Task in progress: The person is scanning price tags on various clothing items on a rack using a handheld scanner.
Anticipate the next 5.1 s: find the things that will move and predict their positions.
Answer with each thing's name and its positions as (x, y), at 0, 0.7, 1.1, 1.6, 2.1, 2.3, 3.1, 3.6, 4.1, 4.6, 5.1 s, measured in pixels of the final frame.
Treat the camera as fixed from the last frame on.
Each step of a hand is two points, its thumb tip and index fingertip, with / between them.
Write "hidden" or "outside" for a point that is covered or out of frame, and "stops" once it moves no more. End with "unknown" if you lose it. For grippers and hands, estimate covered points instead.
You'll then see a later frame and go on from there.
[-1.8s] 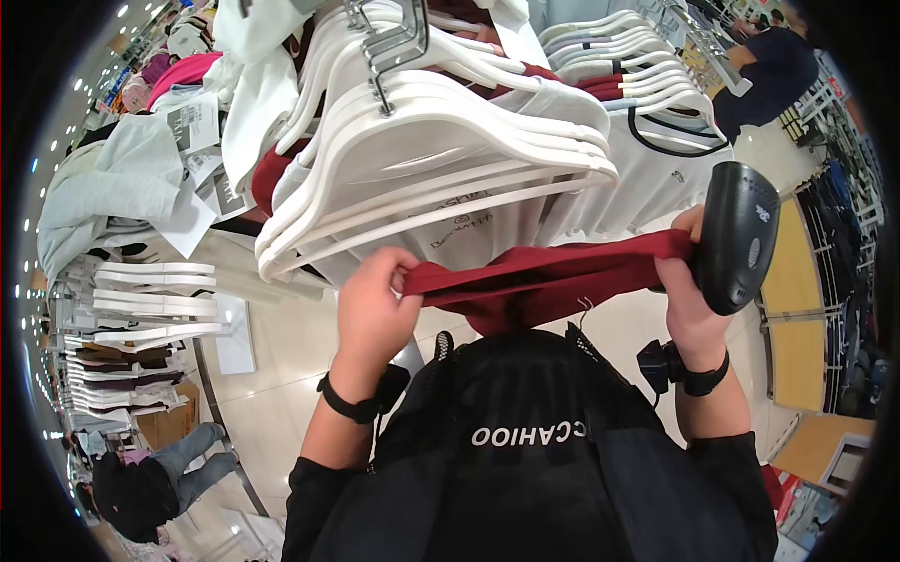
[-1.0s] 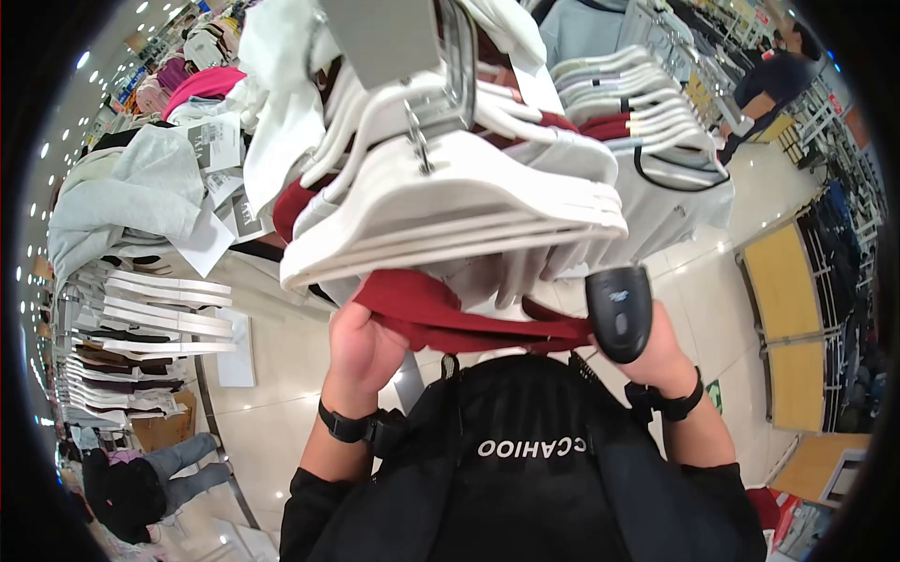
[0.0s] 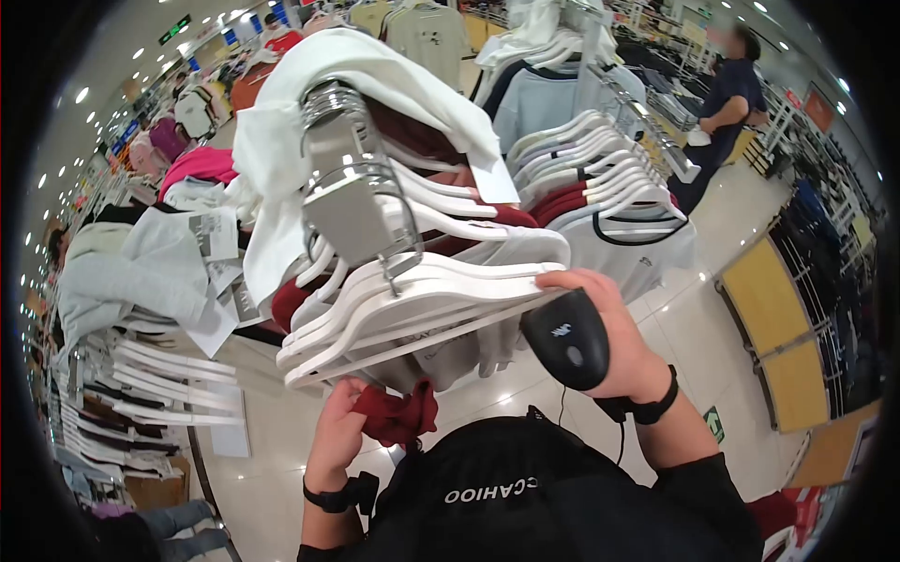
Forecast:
black handheld barcode scanner: (567, 339) (567, 332) (665, 328) (579, 401) (574, 399) (576, 402) (574, 408) (599, 409) (497, 394) (492, 371) (581, 347)
red top with small heart logo: (398, 413) (401, 412) (375, 406) (393, 410) (427, 418) (438, 409) (437, 401) (462, 400) (470, 421) (476, 428) (484, 410)
white plastic hanger: (415, 316) (407, 310) (516, 369) (462, 395) (462, 395) (471, 404) (461, 413) (467, 431) (524, 477) (526, 488) (459, 422)
left hand: (377, 398)/(375, 390) (353, 403)/(346, 370) (341, 392)/(332, 368) (363, 394)/(354, 371) (393, 410)/(401, 383) (408, 421)/(413, 389) (399, 414)/(398, 394) (413, 437)/(414, 419) (465, 479)/(479, 462) (471, 490)/(482, 477) (410, 447)/(408, 427)
right hand: (555, 358)/(546, 304) (545, 380)/(545, 291) (637, 364)/(622, 326) (561, 426)/(566, 368) (555, 434)/(553, 394) (557, 435)/(554, 402) (559, 434)/(549, 396) (589, 440)/(569, 409) (493, 438)/(484, 388) (493, 406)/(492, 377) (577, 382)/(574, 369)

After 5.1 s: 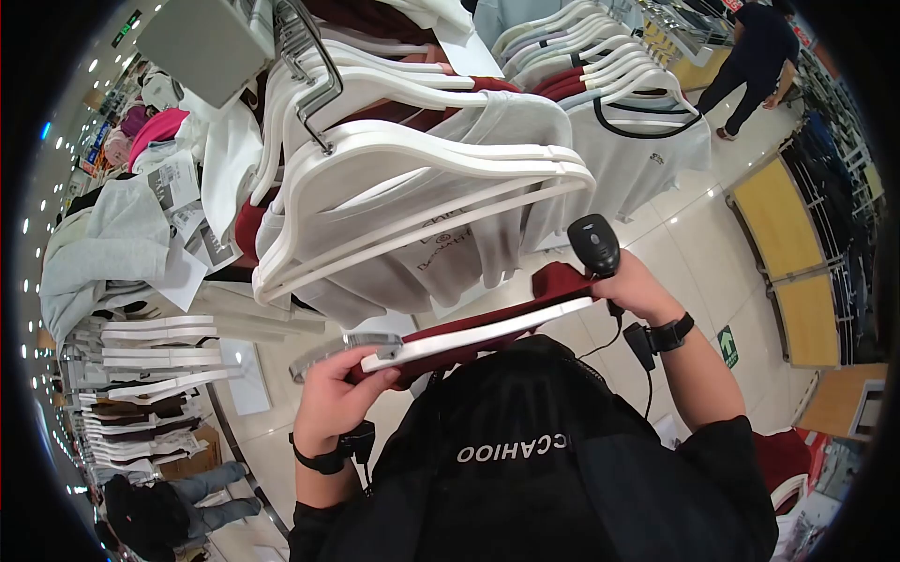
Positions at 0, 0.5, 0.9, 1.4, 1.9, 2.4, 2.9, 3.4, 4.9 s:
black handheld barcode scanner: (593, 246) (568, 268) (575, 284) (573, 269) (621, 270) (719, 251) (716, 211) (553, 64) (580, 109)
red top with small heart logo: (485, 323) (494, 325) (477, 322) (463, 317) (470, 319) (544, 290) (617, 255) (481, 196) (418, 256)
white plastic hanger: (457, 340) (466, 344) (456, 342) (423, 293) (458, 295) (626, 237) (627, 195) (367, 94) (349, 123)
white plastic hanger: (387, 166) (387, 166) (387, 166) (387, 166) (387, 166) (379, 166) (369, 232) (390, 229) (373, 201)
white plastic hanger: (391, 145) (391, 145) (391, 145) (391, 145) (391, 145) (384, 143) (377, 205) (391, 201) (365, 183)
left hand: (399, 375)/(394, 351) (447, 346)/(453, 337) (406, 356)/(407, 343) (371, 337)/(353, 304) (384, 338)/(368, 323) (295, 227)/(271, 200) (279, 261)/(278, 240) (298, 293)/(284, 257) (269, 264)/(265, 250)
right hand: (592, 287)/(587, 272) (559, 340)/(545, 300) (579, 294)/(568, 265) (566, 299)/(550, 246) (607, 293)/(591, 247) (706, 260)/(700, 233) (708, 220)/(701, 191) (559, 103)/(532, 56) (550, 155)/(554, 122)

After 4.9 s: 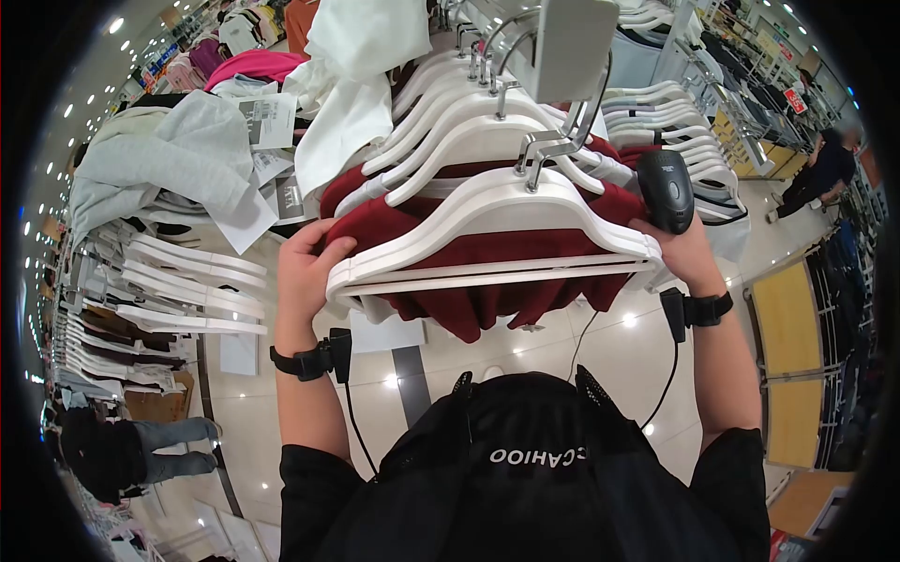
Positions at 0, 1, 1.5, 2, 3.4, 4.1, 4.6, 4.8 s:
black handheld barcode scanner: (665, 191) (703, 189) outside outside hidden hidden (794, 282) (711, 306)
white printed T-shirt: (359, 63) (359, 63) (359, 63) (346, 27) outside (800, 250) (653, 353) (591, 339)
left hand: (350, 238)/(347, 222) (360, 334)/(353, 339) (401, 367)/(397, 366) (380, 389)/(378, 389) (401, 409)/(399, 411) (559, 385)/(583, 342) (607, 326)/(618, 314) (604, 311)/(622, 285)
right hand: (632, 222)/(640, 195) (679, 218)/(680, 198) outside outside unknown

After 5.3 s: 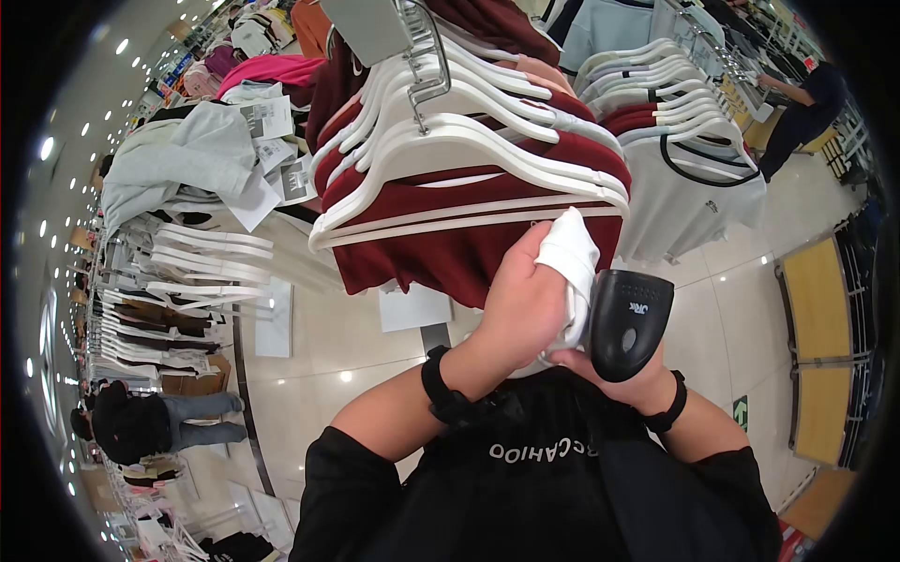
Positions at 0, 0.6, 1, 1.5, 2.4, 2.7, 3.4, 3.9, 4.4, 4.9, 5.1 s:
black handheld barcode scanner: (629, 325) (694, 211) (669, 225) (641, 222) (734, 215) (769, 260) (608, 313) (662, 271) (553, 284) (641, 240) (632, 238)
white printed T-shirt: (567, 281) (561, 302) (547, 302) (476, 322) (440, 318) (418, 310) (476, 314) (494, 342) (506, 341) (518, 316) (512, 313)
white plastic hanger: (447, 152) (447, 152) (447, 152) (444, 156) (518, 136) (595, 215) (498, 317) (502, 351) (537, 347) (489, 315) (483, 310)
left hand: (567, 249)/(587, 229) (503, 276)/(495, 275) (446, 283)/(449, 282) (440, 314)/(443, 308) (364, 293)/(380, 291) (354, 275)/(369, 269) (441, 337)/(447, 312) (457, 364)/(446, 336) (487, 371)/(484, 342) (435, 321)/(425, 305) (440, 313)/(431, 299)
right hand: (555, 363)/(583, 294) (658, 269)/(660, 236) (634, 281)/(635, 240) (627, 245)/(614, 185) (688, 269)/(680, 188) (731, 301)/(722, 249) (593, 355)/(575, 300) (647, 320)/(628, 278) (534, 334)/(528, 284) (631, 285)/(631, 261) (627, 283)/(623, 261)

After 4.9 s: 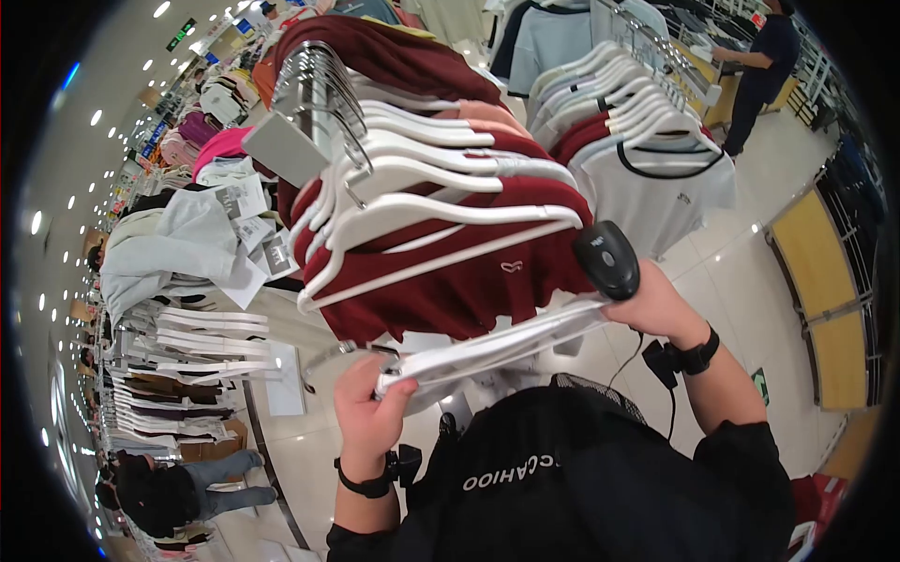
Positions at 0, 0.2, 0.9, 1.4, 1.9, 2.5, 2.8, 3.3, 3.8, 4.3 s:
black handheld barcode scanner: (606, 260) (595, 261) (572, 288) (557, 289) (566, 267) (612, 208) (596, 250) (604, 271) (679, 257) (740, 283)
white printed T-shirt: (499, 354) (495, 353) (488, 347) (469, 349) (466, 351) (475, 342) (458, 347) (459, 355) (495, 350) (599, 318)
white plastic hanger: (471, 358) (466, 355) (469, 360) (457, 353) (448, 309) (437, 282) (440, 283) (456, 315) (538, 271) (629, 284)
white plastic hanger: (394, 225) (394, 225) (394, 225) (394, 225) (394, 225) (394, 225) (394, 225) (394, 225) (394, 225) (390, 244)
left hand: (417, 376)/(407, 362) (420, 368)/(411, 356) (434, 382)/(421, 375) (415, 375)/(403, 364) (402, 371)/(380, 344) (378, 348)/(370, 338) (379, 349)/(377, 333) (389, 338)/(398, 320) (368, 338)/(342, 312) (338, 268)/(322, 279)
right hand: (603, 306)/(600, 282) (597, 306)/(591, 284) (573, 326)/(557, 279) (561, 316)/(547, 282) (570, 304)/(551, 261) (603, 275)/(596, 213) (596, 277)/(573, 240) (593, 307)/(576, 268) (649, 287)/(652, 240) (725, 300)/(728, 278)

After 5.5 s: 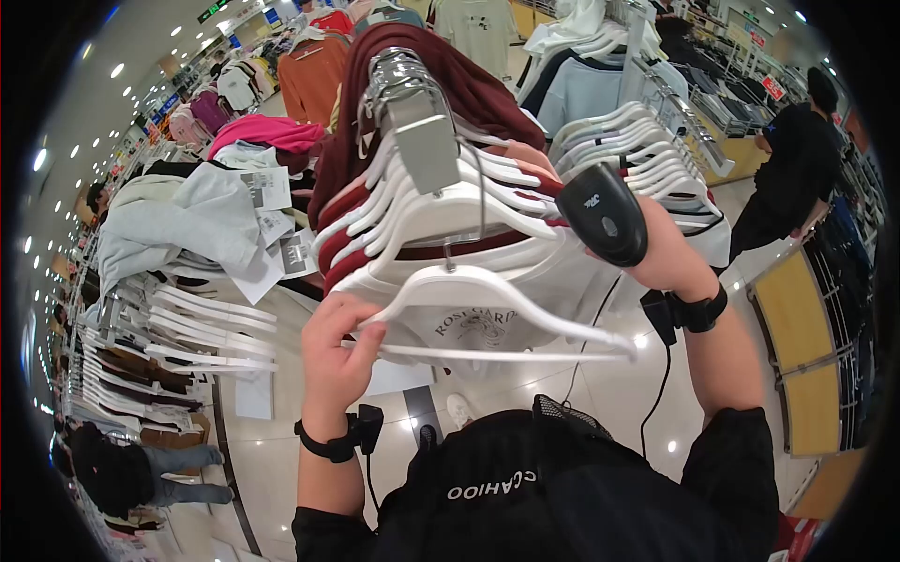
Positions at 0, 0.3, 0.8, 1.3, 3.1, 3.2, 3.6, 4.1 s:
black handheld barcode scanner: (602, 214) (603, 213) (618, 221) (577, 18) hidden hidden (808, 225) (705, 320)
maroon top with white lettering: (422, 63) (422, 63) (422, 63) (422, 63) hidden (573, 23) (698, 286) (580, 361)
white plastic hanger: (461, 295) (463, 266) stops
left hand: (383, 320)/(380, 311) (345, 285)/(343, 268) (343, 288)/(341, 277) (329, 329)/(341, 314) unknown
right hand: (588, 253)/(585, 209) (583, 257)/(590, 220) (590, 256)/(600, 226) (564, 72)/(572, 49) unknown

